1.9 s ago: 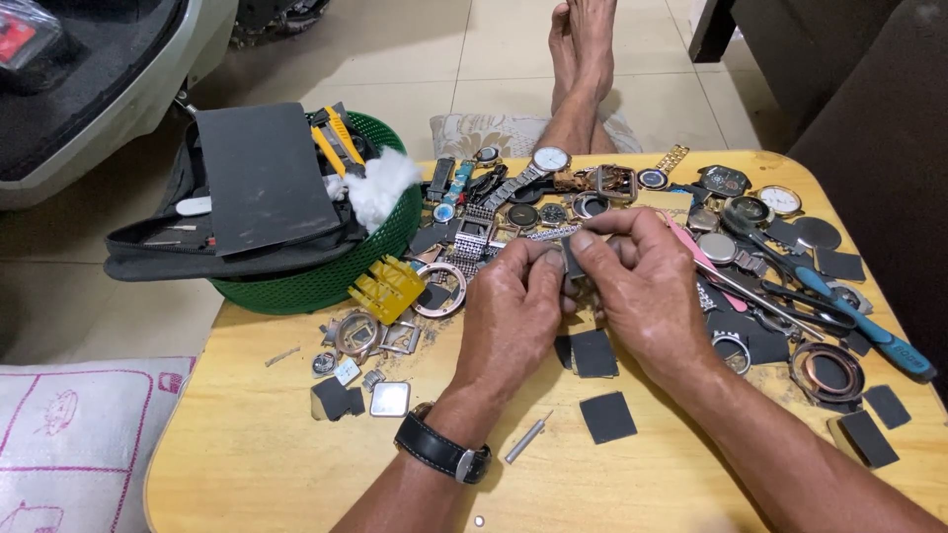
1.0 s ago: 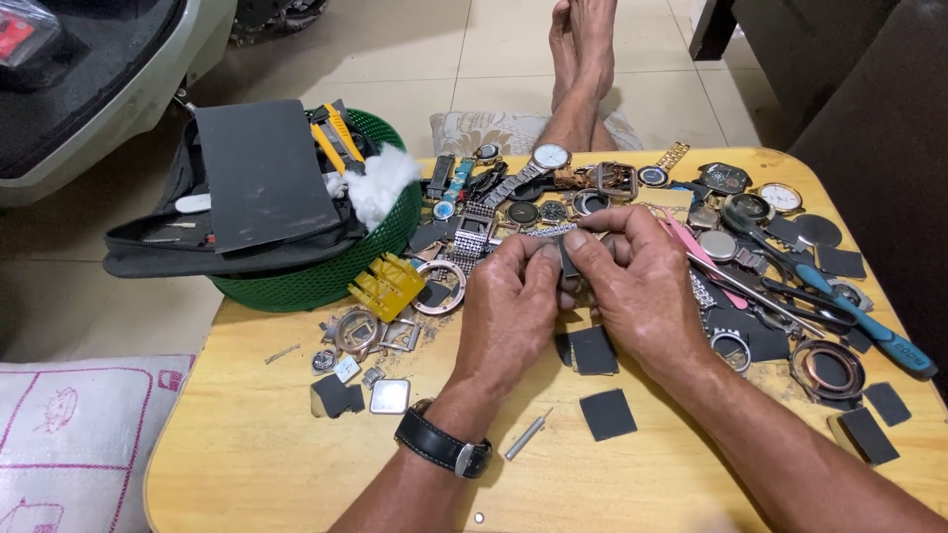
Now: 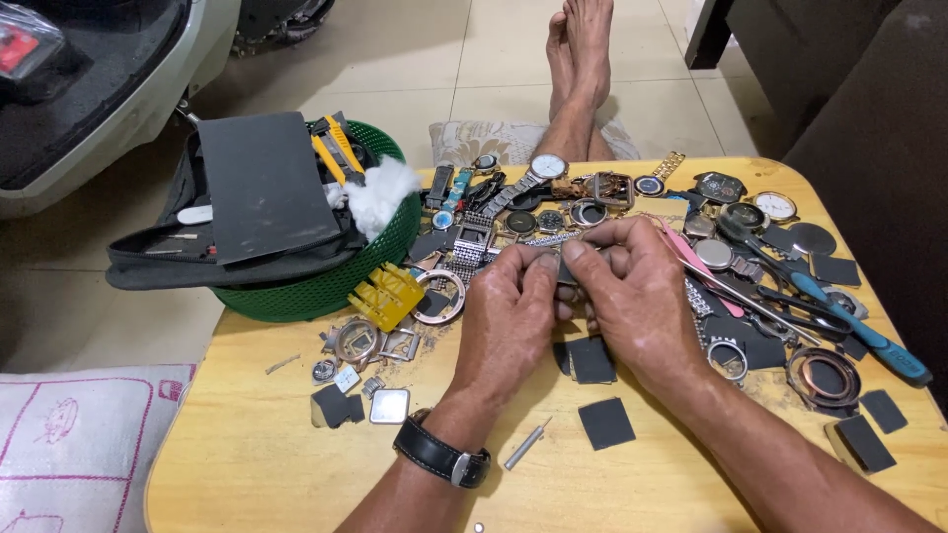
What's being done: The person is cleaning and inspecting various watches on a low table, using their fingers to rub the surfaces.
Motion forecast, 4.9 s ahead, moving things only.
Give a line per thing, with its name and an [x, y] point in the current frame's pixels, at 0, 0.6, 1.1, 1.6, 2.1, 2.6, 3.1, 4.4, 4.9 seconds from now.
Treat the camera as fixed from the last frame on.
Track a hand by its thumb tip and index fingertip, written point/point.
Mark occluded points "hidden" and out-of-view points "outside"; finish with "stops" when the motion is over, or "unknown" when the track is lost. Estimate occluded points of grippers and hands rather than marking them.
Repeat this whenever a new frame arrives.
small dark sandpaper piece: [567, 265] [569, 264] [574, 255] [570, 260] [576, 255] [594, 248] [587, 253] [570, 258] [570, 256]
small silver metal watch clasp: [557, 255] [567, 268] [576, 279] [567, 276] [575, 277] [551, 259] [562, 258] [560, 260] hidden
right hand: [572, 244]/[583, 238] [572, 243]/[583, 235] [584, 234]/[592, 229] [579, 240]/[585, 233] [577, 233]/[583, 226] [607, 225]/[607, 222] [597, 231]/[598, 220] [576, 240]/[580, 233] [577, 237]/[581, 230]

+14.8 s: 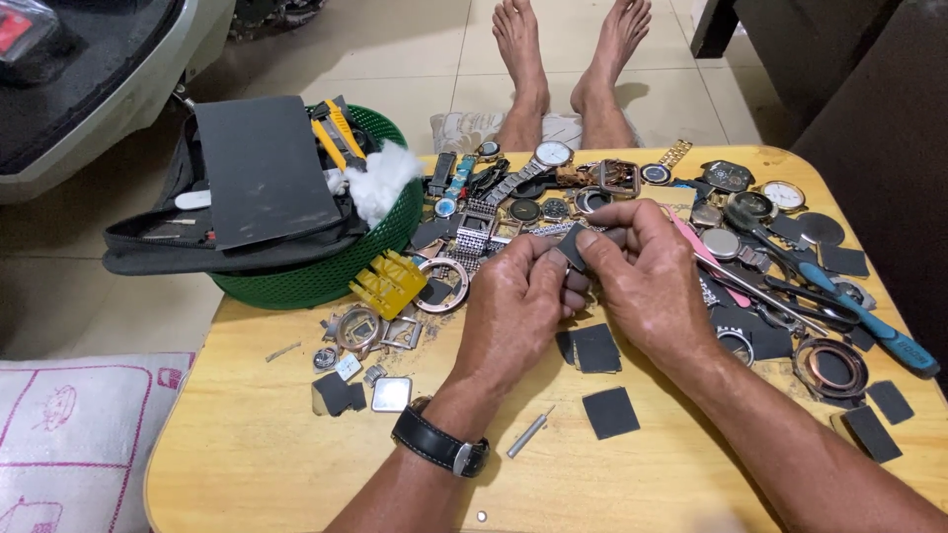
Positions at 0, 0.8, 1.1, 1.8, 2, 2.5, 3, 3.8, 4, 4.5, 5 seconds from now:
small dark sandpaper piece: [572, 247] [576, 243] [567, 252] [576, 254] [577, 254] [576, 248] [574, 246] [597, 233] [585, 237] stops
right hand: [588, 237]/[594, 218] [583, 238]/[584, 221] [575, 241]/[581, 224] [580, 238]/[592, 223] [584, 237]/[595, 223] [583, 237]/[596, 221] [583, 236]/[591, 219] [607, 214]/[617, 204] [584, 228]/[596, 213] [598, 223]/[606, 213] [590, 229]/[599, 218]

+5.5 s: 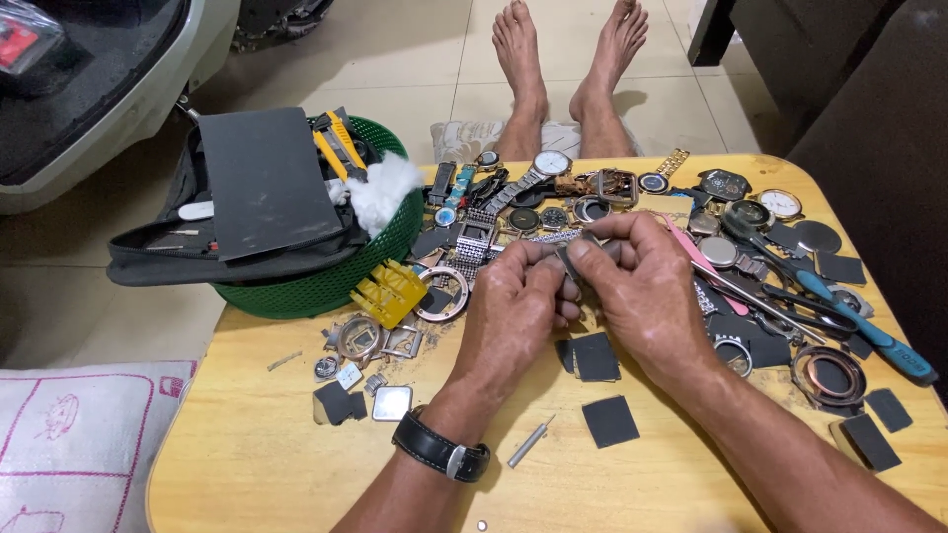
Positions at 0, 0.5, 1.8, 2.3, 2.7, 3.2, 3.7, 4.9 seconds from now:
right hand: [581, 246]/[590, 232] [594, 232]/[601, 224] [575, 239]/[588, 229] [593, 227]/[600, 222] [584, 238]/[594, 231] [584, 238]/[598, 227] [589, 235]/[600, 221] [581, 236]/[593, 222]

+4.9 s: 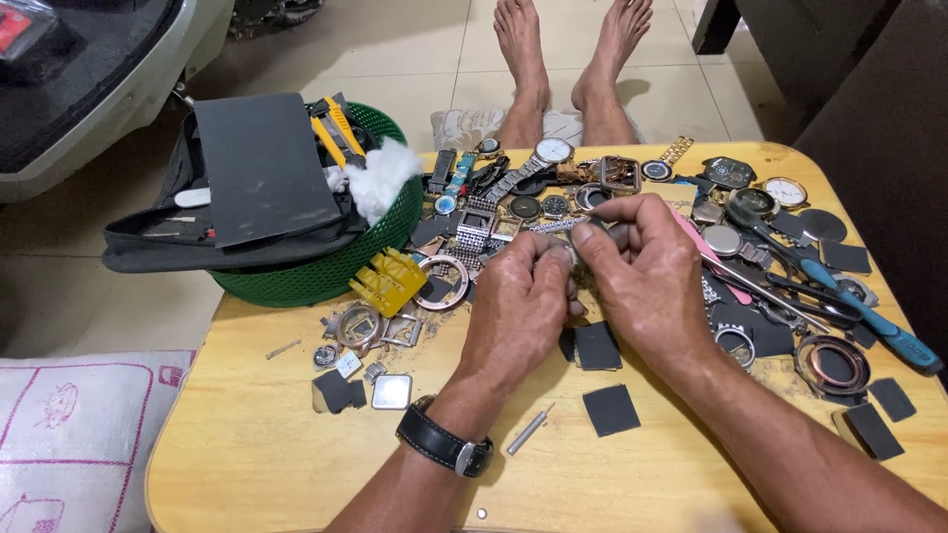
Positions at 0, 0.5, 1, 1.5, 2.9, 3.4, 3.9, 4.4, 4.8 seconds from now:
small dark sandpaper piece: [576, 241] [585, 242] [575, 253] [575, 249] [581, 237] [580, 241] [594, 248] [580, 249] [585, 242]
left hand: [556, 256]/[576, 262] [563, 254]/[575, 253] [557, 255]/[568, 258] [559, 259]/[573, 261] [567, 255]/[578, 253] [572, 263]/[579, 238] [560, 260]/[579, 259] [562, 260]/[581, 263] [558, 257]/[575, 254]

